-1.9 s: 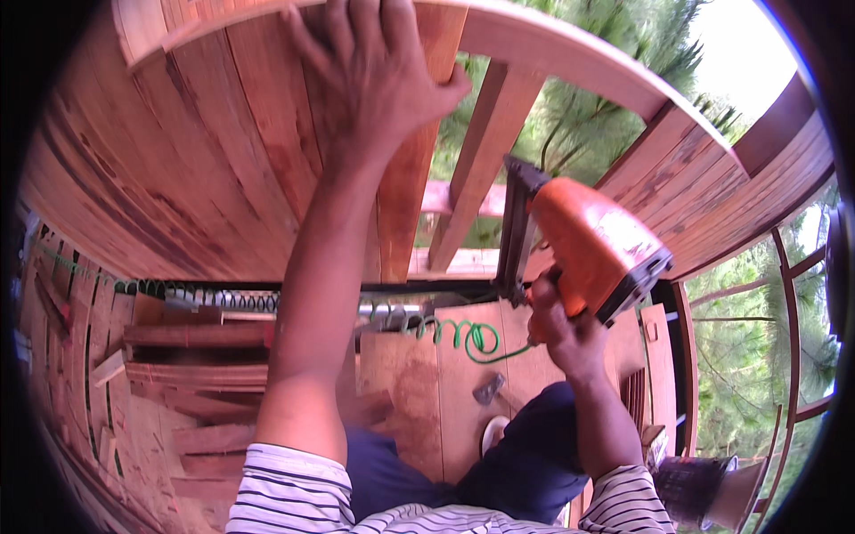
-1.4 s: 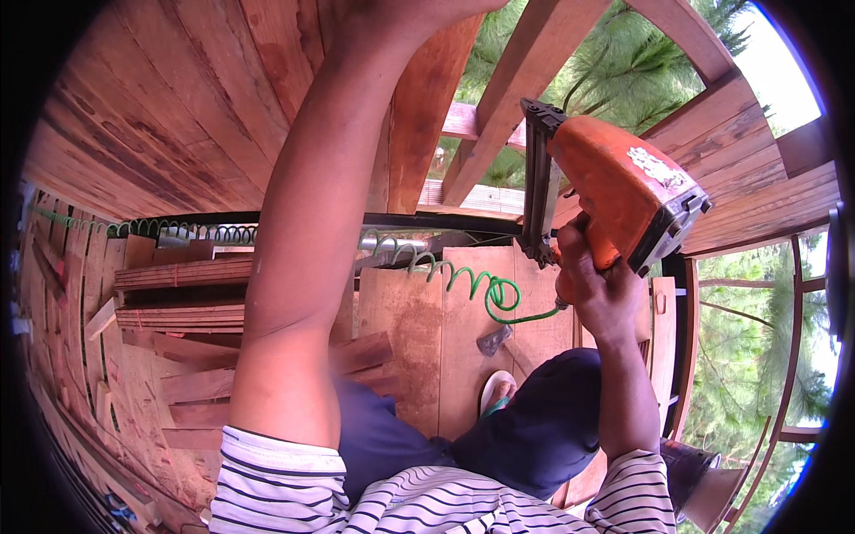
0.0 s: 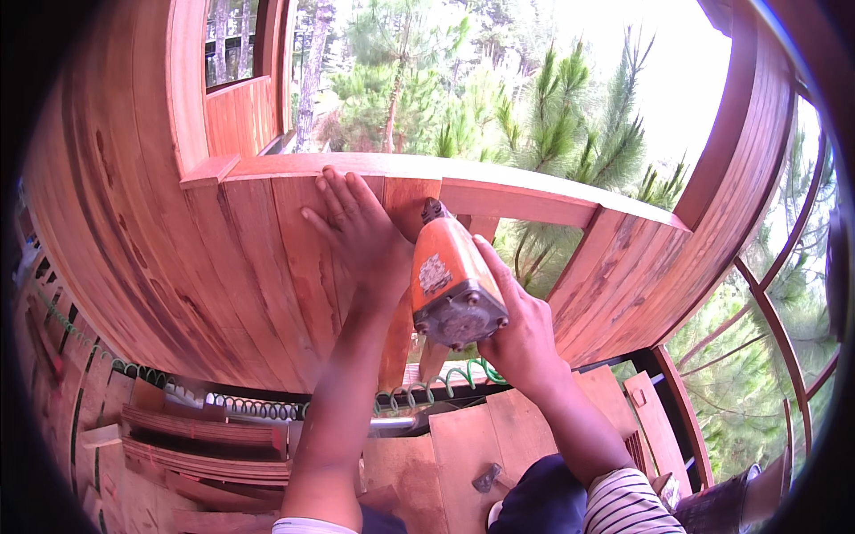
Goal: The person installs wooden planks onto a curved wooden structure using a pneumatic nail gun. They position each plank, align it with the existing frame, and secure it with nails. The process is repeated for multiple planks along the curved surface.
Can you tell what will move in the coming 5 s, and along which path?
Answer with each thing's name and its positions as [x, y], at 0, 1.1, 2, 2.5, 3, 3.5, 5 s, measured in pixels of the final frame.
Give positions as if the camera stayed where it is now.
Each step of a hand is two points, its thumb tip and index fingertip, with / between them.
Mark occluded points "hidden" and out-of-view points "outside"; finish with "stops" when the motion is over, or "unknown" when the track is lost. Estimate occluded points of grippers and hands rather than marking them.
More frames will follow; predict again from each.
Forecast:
orange pneumatic nail gun: [452, 278] [461, 274] [453, 272] [521, 272] [431, 418] [412, 422] [394, 429]
left hand: [420, 208]/[347, 176] [429, 276]/[364, 226] [428, 275]/[364, 222] [423, 289]/[393, 234] [401, 339]/[416, 320] [408, 340]/[415, 325] [392, 376]/[402, 364]
right hand: [485, 326]/[483, 242] [475, 326]/[474, 243] [464, 327]/[461, 246] [486, 311]/[490, 309] [426, 420]/[426, 409] [409, 423]/[398, 417] [393, 432]/[389, 416]

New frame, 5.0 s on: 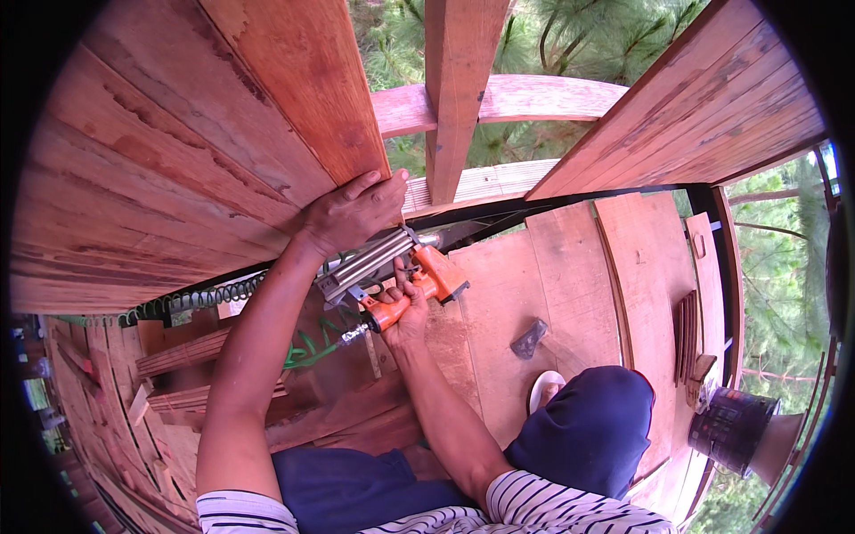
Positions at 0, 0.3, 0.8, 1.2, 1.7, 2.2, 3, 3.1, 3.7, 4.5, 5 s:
orange pneumatic nail gun: [405, 278] [398, 280] [396, 281] [392, 282] [385, 281] [394, 280] [515, 272] [513, 273] [537, 281] [534, 294] [520, 295]
left hand: [384, 208]/[396, 188] [384, 210]/[397, 189] [381, 211]/[402, 187] [379, 212]/[404, 188] [376, 212]/[404, 190] [373, 216]/[399, 189] [396, 273]/[400, 243] [411, 285]/[416, 244] [464, 312]/[443, 257] [490, 342]/[552, 342] [491, 345]/[538, 335]
right hand: [403, 283]/[396, 259] [391, 283]/[391, 259] [388, 283]/[388, 256] [384, 282]/[391, 261] [379, 285]/[380, 257] [387, 283]/[386, 258] [498, 279]/[518, 254] [498, 282]/[516, 256] [532, 296]/[546, 262] [531, 303]/[521, 276] [511, 304]/[504, 269]

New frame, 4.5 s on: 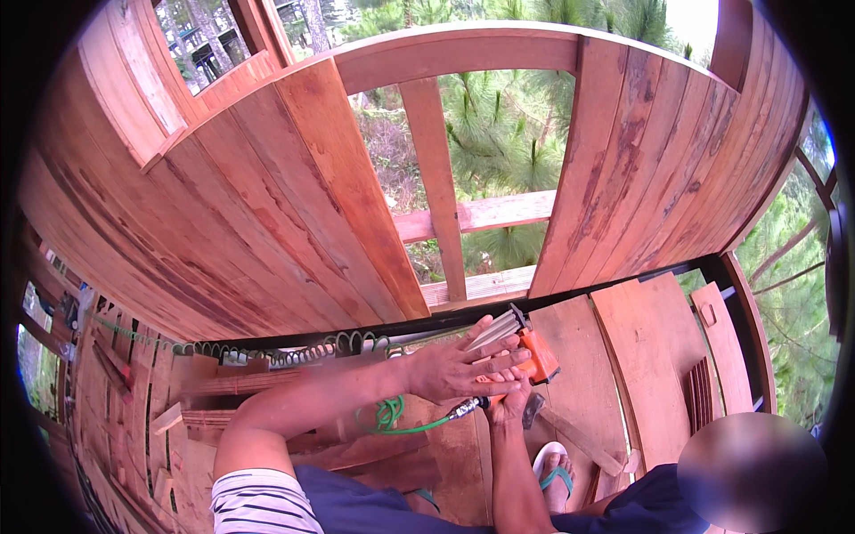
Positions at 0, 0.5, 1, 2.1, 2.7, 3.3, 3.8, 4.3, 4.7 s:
orange pneumatic nail gun: [514, 358] [503, 360] [495, 358] [499, 357] [490, 364] [483, 344] [423, 306] [397, 306] [399, 302]
left hand: [475, 391]/[519, 386] [473, 390]/[507, 379] [413, 287]/[425, 275] [402, 376]/[377, 365] [432, 376]/[403, 350] [407, 300]/[393, 285] [357, 90]/[286, 50] unknown
right hand: [519, 371]/[510, 350] [503, 373]/[499, 347] [510, 365]/[512, 350] [509, 362]/[502, 351] [492, 367]/[502, 349] [466, 362]/[471, 348] [417, 339]/[422, 308] [400, 339]/[406, 308] [402, 338]/[408, 302]

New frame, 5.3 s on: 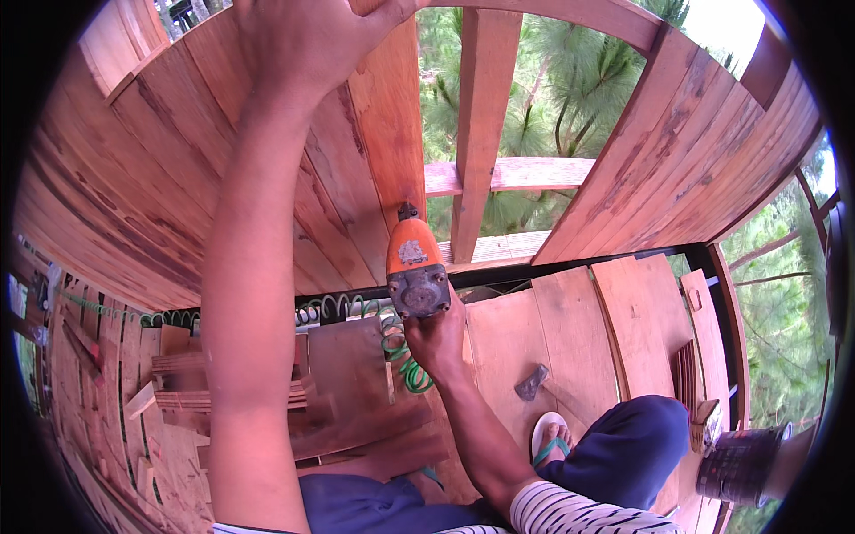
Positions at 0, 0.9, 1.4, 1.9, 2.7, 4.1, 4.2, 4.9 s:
orange pneumatic nail gun: [415, 264] [398, 269] [380, 267] [382, 269] [360, 272] [552, 309] [543, 315] [535, 327]
reddish-brown wooden plank: [341, 433] [341, 433] [341, 433] [341, 433] [341, 433] [324, 438] [321, 436] [309, 440]
left hand: outside outside outside [406, 1]/outside outside [335, 473]/[304, 450] [332, 472]/[304, 449] [302, 452]/[280, 427]
right hand: [413, 308]/[417, 277] [398, 310]/[404, 274] [388, 305]/[393, 269] [389, 311]/[392, 271] [373, 313]/[380, 261] [530, 310]/[543, 301] [525, 314]/[538, 305] [527, 326]/[534, 324]

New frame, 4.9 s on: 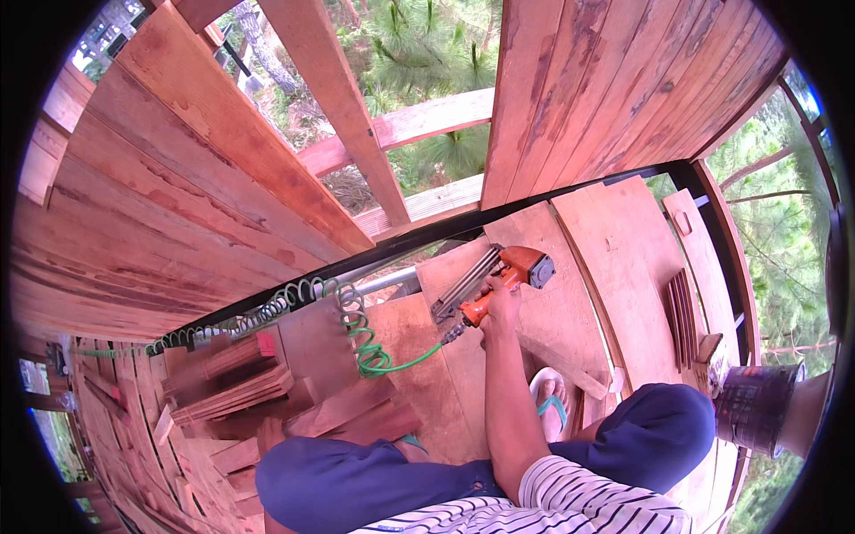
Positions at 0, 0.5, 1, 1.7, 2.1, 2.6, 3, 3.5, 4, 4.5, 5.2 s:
orange pneumatic nail gun: [497, 278] [500, 283] [503, 280] [504, 284] [502, 283] [496, 281] [496, 281] [498, 279] [500, 279] [591, 202] [607, 18]
reddish-brown wooden plank: [305, 423] [151, 413] [267, 61] [448, 66] [467, 54] [466, 54] [466, 51] [469, 51] [469, 54] stops
left hand: [300, 436]/[276, 417] [180, 465]/[152, 462] outside [487, 109]/[458, 91] [509, 30]/[484, 17] [495, 25]/[481, 12] [497, 23]/[482, 10] [500, 24]/[485, 10] [500, 23]/[485, 11] [510, 26]/[501, 14] [504, 25]/[498, 13]
right hand: [488, 277]/[496, 274] [490, 283]/[500, 278] [494, 280]/[503, 274] [493, 287]/[503, 281] [494, 287]/[502, 281] [490, 287]/[499, 277] [489, 288]/[500, 278] [492, 286]/[502, 277] [493, 286]/[503, 276] [563, 227]/[570, 222] [571, 56]/[579, 41]

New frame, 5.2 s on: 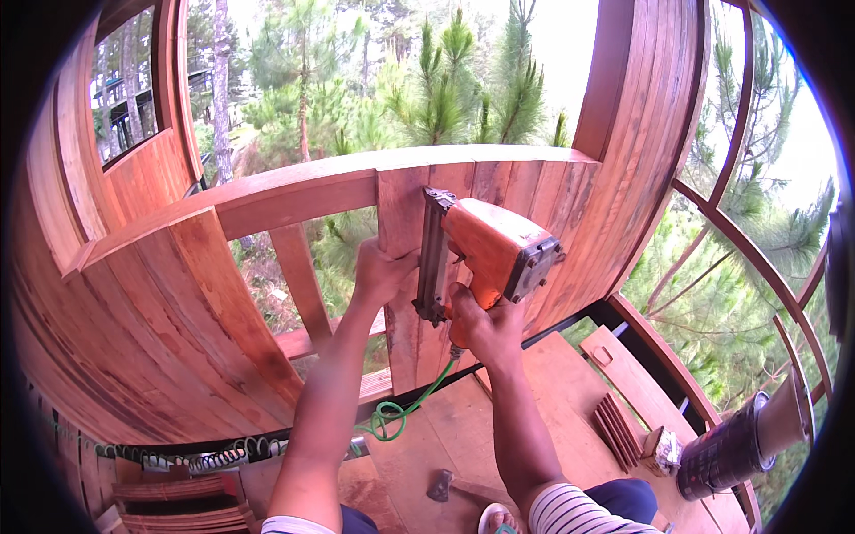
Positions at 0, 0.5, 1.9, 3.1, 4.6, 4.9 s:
orange pneumatic nail gun: [484, 250] [486, 249] [473, 238] [431, 371] stops
reddish-brown wooden plank: [402, 276] [405, 279] [401, 288] [402, 318] stops
left hand: [422, 252]/[419, 240] [422, 252]/[419, 241] [360, 228]/[395, 226] [429, 249]/[422, 235] stops
right hand: [458, 285]/[464, 272] [456, 284]/[459, 262] [441, 284]/[445, 252] [412, 400]/[413, 390] stops

